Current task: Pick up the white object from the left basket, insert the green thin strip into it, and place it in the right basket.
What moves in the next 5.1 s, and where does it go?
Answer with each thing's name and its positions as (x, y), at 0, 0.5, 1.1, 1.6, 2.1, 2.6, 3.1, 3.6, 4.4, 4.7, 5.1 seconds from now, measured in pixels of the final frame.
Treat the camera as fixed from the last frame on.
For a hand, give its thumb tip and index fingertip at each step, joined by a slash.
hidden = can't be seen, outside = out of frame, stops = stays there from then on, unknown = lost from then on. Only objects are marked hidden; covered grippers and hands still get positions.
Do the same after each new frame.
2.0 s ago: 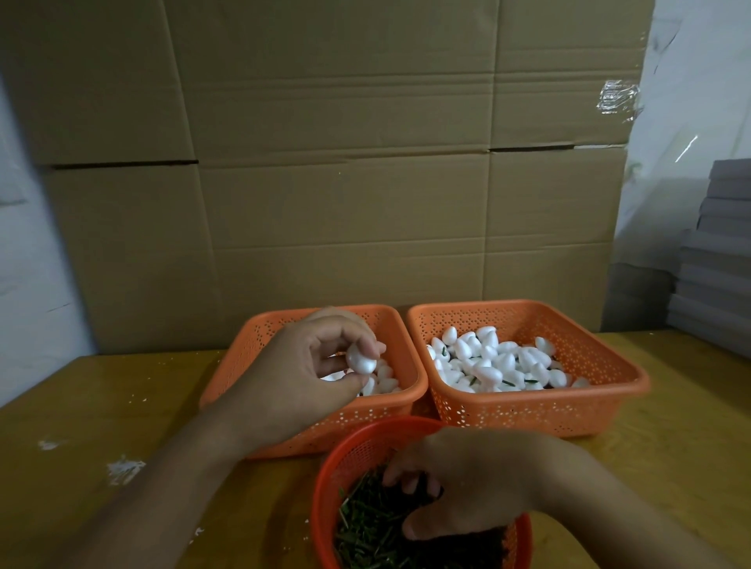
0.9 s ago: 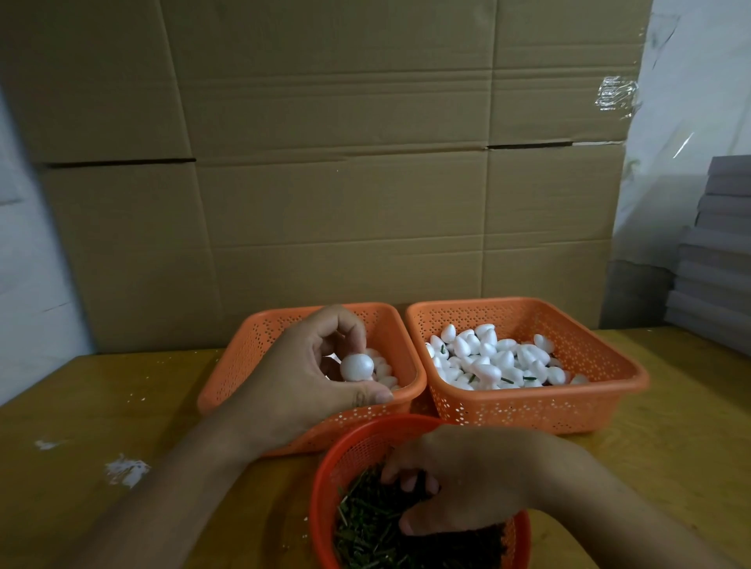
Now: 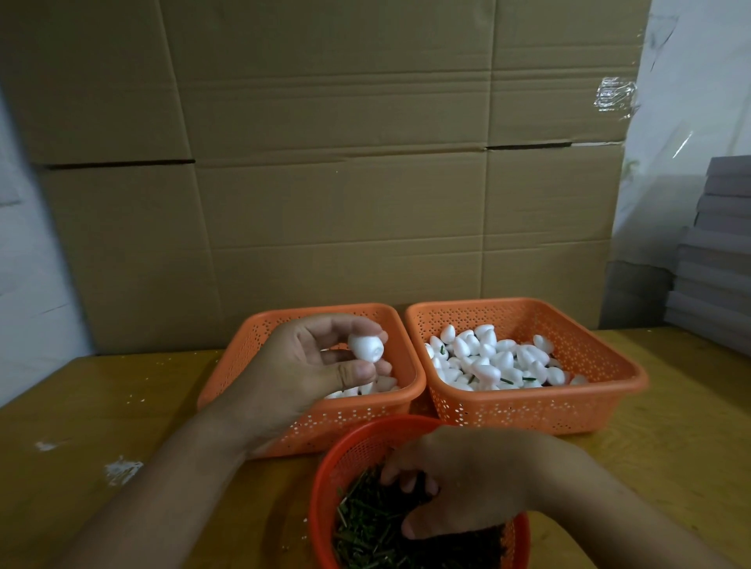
thin green stem: hidden hidden hidden hidden (424, 354) (417, 343) (412, 352) (408, 329) (395, 350) (394, 349) (391, 355)
left hand: (383, 374)/(384, 337) (383, 368)/(366, 332) (373, 348)/(373, 326) (373, 332)/(381, 329) (379, 361)/(378, 338) (380, 352)/(378, 339) (381, 355)/(380, 336) (382, 366)/(379, 336) (389, 378)/(381, 345) (391, 378)/(380, 341) (397, 382)/(382, 343)
right hand: (394, 517)/(367, 468) (412, 488)/(390, 481) (417, 488)/(383, 482) (391, 461)/(384, 469) (413, 365)/(410, 371) (422, 330)/(416, 339) (418, 344)/(401, 335) (426, 332)/(414, 322) (402, 344)/(398, 354) (403, 340)/(402, 355) (398, 346)/(394, 362)

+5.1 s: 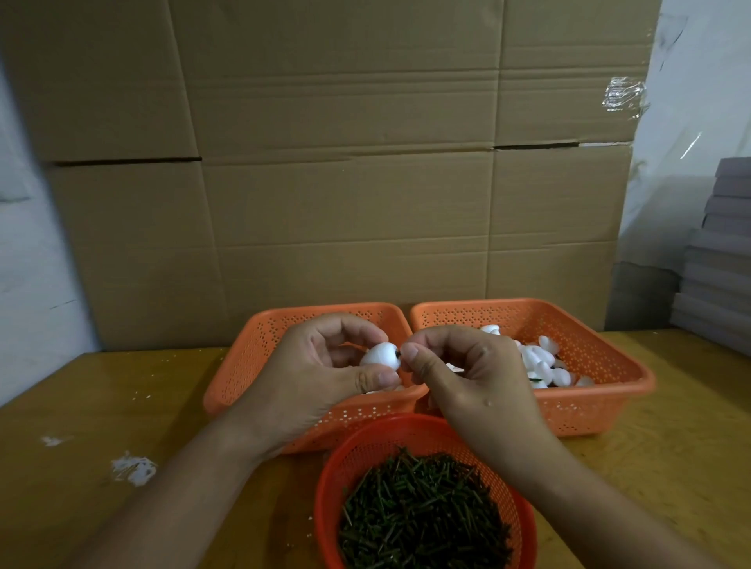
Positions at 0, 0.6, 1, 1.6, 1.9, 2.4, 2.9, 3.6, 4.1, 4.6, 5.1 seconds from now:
white teardrop foam bud: (381, 357) (387, 342) (389, 344) (383, 331) (387, 331) (388, 335) (390, 330) (388, 329) (390, 334) (388, 339) (386, 330)
thin green stem: (399, 354) hidden hidden (384, 356) (386, 356) (390, 360) hidden hidden hidden (389, 371) (391, 361)
left hand: (405, 381)/(390, 342) (394, 361)/(385, 318) (392, 362)/(386, 333) (381, 332)/(391, 317) (375, 321)/(393, 318) (384, 332)/(398, 326) (387, 342)/(393, 318) (393, 350)/(393, 318) (392, 345)/(399, 324) (380, 347)/(407, 333) (378, 342)/(399, 323)
right hand: (405, 346)/(402, 361) (378, 373)/(382, 388) (378, 372)/(383, 396) (386, 363)/(373, 376) (385, 361)/(375, 377) (387, 362)/(378, 387) (394, 357)/(386, 375) (395, 356)/(382, 374) (392, 363)/(379, 382) (383, 377)/(365, 385) (388, 366)/(371, 374)

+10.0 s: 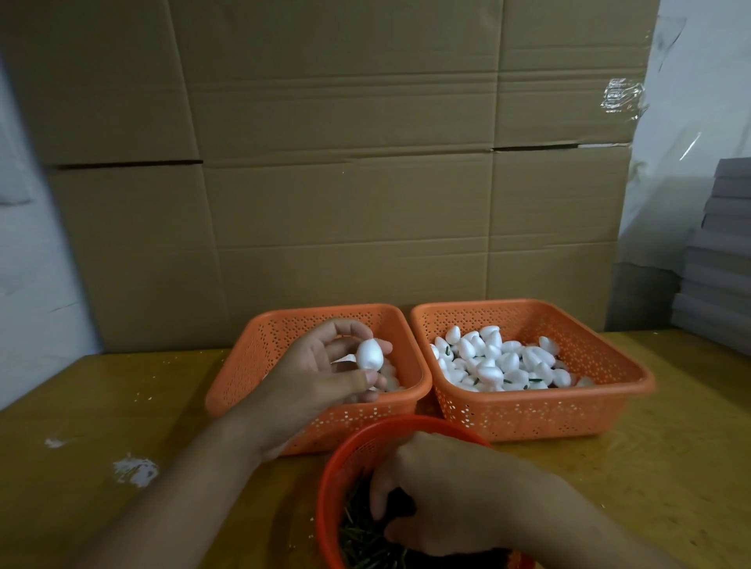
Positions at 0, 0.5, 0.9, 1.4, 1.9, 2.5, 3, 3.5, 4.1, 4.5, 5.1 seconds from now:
thin green stem: hidden hidden hidden hidden hidden (410, 353) (409, 345) (394, 363) (397, 366) (402, 365) hidden
left hand: (380, 380)/(376, 342) (389, 368)/(386, 332) (376, 333)/(389, 336) (385, 353)/(387, 338) (382, 347)/(385, 349) (383, 339)/(386, 348) (394, 370)/(384, 346) (395, 385)/(384, 350) (405, 391)/(390, 355) stops
right hand: (382, 524)/(366, 512) (383, 523)/(366, 529) (386, 532)/(371, 528) (400, 496)/(382, 505) (389, 484)/(365, 479) (406, 363)/(394, 362) (418, 355)/(412, 338) (405, 365)/(401, 373) (395, 367)/(401, 363) (404, 369)/(398, 377) (401, 369)/(402, 398)

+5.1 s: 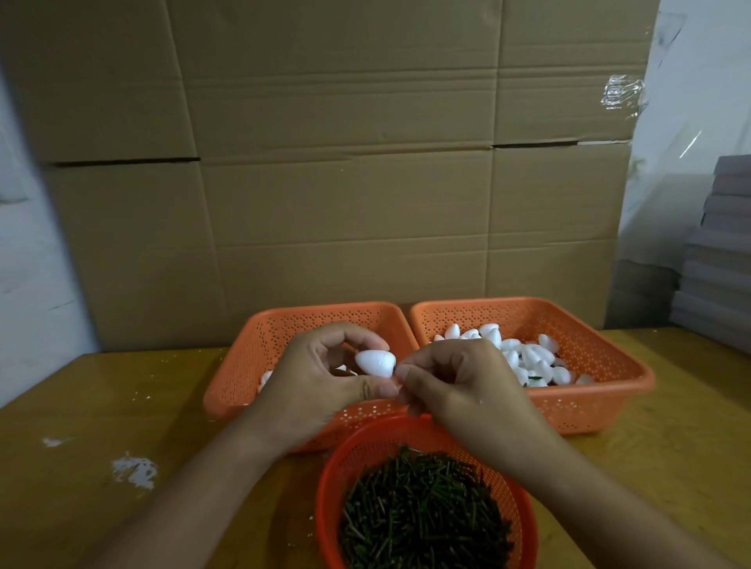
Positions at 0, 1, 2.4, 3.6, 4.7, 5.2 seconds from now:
white teardrop foam bud: (375, 363) (380, 349) (382, 343) (381, 336) (486, 302) (503, 335)
left hand: (404, 392)/(390, 352) (391, 361)/(389, 328) (384, 348)/(390, 322) (384, 345)/(386, 329) (322, 338)/(329, 328) (322, 354)/(305, 409)
right hand: (401, 367)/(401, 396) (392, 368)/(395, 401) (382, 366)/(379, 392) (389, 362)/(382, 373) (497, 320)/(502, 351) (511, 340)/(530, 366)

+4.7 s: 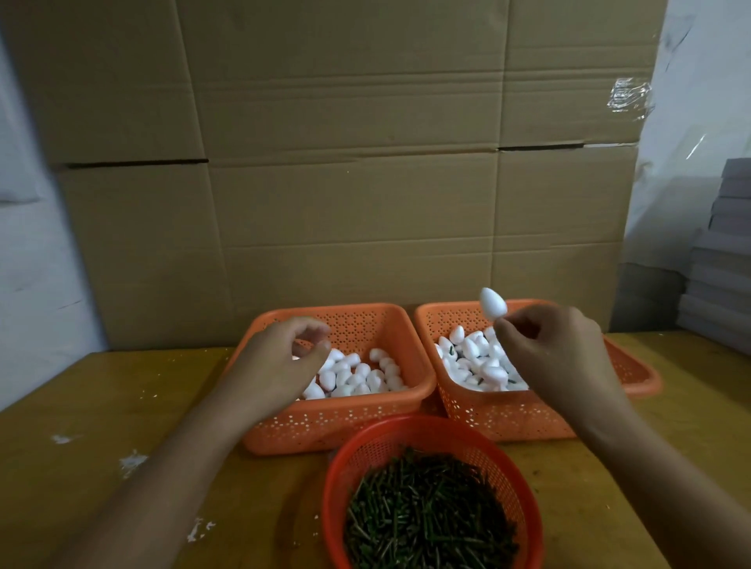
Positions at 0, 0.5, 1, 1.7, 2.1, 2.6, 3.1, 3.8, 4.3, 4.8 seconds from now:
white teardrop foam bud: (493, 304) (509, 337) (529, 378) stops
white teardrop foam bud: hidden hidden hidden (321, 332) (372, 357) (373, 363) (373, 352) (364, 347) stops
left hand: (328, 339)/(335, 329) (328, 354)/(311, 409) (332, 367)/(308, 400) (334, 338)/(343, 306) (392, 368)/(394, 340) (381, 389)/(386, 353) (395, 352)/(396, 330) (380, 366)/(377, 338) (391, 351)/(382, 334) (395, 363)/(383, 340)
right hand: (503, 322)/(508, 353) (517, 342)/(536, 369) (399, 484)/(382, 454) (401, 472)/(385, 446) (398, 474)/(382, 453) (401, 473)/(381, 450) (402, 474)/(383, 449) (401, 475)/(382, 451) (399, 474)/(381, 451) (411, 518)/(386, 472)

